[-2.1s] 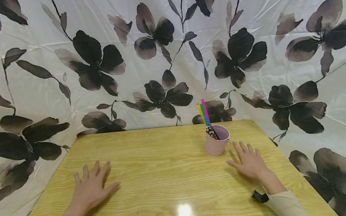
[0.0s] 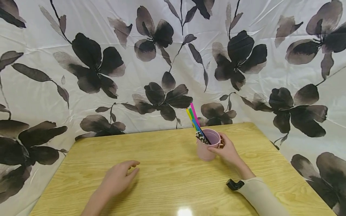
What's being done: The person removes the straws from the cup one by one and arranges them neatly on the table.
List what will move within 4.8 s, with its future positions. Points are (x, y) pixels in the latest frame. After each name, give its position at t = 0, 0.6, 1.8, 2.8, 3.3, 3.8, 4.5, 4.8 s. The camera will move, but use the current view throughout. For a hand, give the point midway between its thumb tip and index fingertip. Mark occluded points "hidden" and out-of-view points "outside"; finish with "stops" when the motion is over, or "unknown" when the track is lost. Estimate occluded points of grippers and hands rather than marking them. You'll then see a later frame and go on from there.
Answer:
pink bucket-shaped cup: (208, 145) (200, 146) (197, 146) stops
blue straw: (198, 129) (189, 130) (190, 133) (162, 113) (149, 118) (160, 133) (169, 145) (171, 147)
yellow straw: (195, 125) (186, 126) (182, 125) stops
green straw: (197, 125) (188, 126) (184, 126) stops
left hand: (137, 165) (157, 148) (182, 128) (144, 104) (134, 101) (149, 114) (162, 126) (166, 127)
right hand: (206, 140) (198, 140) (194, 136) stops

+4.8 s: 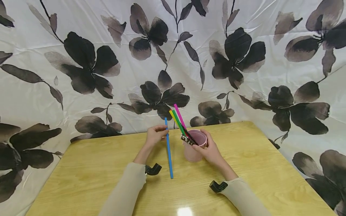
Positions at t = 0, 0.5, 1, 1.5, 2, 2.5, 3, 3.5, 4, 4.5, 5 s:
blue straw: (169, 148) (170, 150) (171, 154) stops
left hand: (163, 128) (165, 131) (165, 135) (166, 136) (165, 137) (165, 137) (165, 137) (164, 135) (170, 124) (174, 125) (177, 126)

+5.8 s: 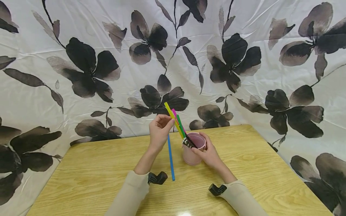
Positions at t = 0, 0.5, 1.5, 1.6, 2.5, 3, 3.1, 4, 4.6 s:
yellow straw: (178, 126) (159, 114) (142, 120) (143, 123) (151, 154) (155, 156) (156, 156) (161, 157) (162, 157)
left hand: (167, 119) (146, 106) (129, 105) (131, 107) (147, 136) (151, 138) (152, 138) (157, 141) (159, 142)

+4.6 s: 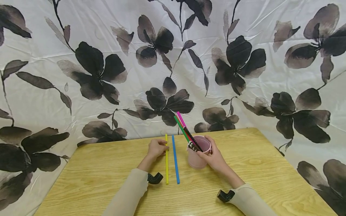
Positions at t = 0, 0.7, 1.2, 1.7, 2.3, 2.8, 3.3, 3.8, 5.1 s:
left hand: (163, 144) (164, 145) (164, 145) (163, 145) (163, 146) (163, 146) (163, 146) (162, 145) (173, 129)

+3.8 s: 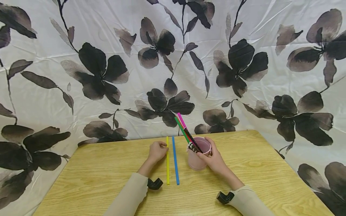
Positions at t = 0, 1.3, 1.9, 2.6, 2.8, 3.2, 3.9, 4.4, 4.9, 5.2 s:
green straw: (184, 134) (184, 134) (185, 134) (181, 132) (176, 126) (164, 116) (149, 134) (149, 144) (150, 153) (152, 157)
left hand: (163, 146) (174, 130) (178, 128) (171, 122) (165, 116) (152, 105) (142, 113) (144, 122) (146, 132) (149, 136)

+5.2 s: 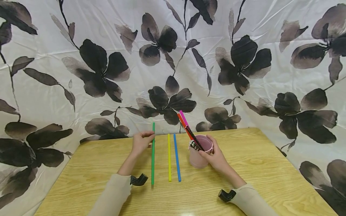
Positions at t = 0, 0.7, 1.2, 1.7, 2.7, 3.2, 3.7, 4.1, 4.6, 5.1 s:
green straw: (153, 154) (158, 156) (160, 157) stops
left hand: (150, 133) (156, 138) (157, 140) (158, 141) (159, 142) (159, 143) (159, 143) (158, 143) (156, 143) (156, 139)

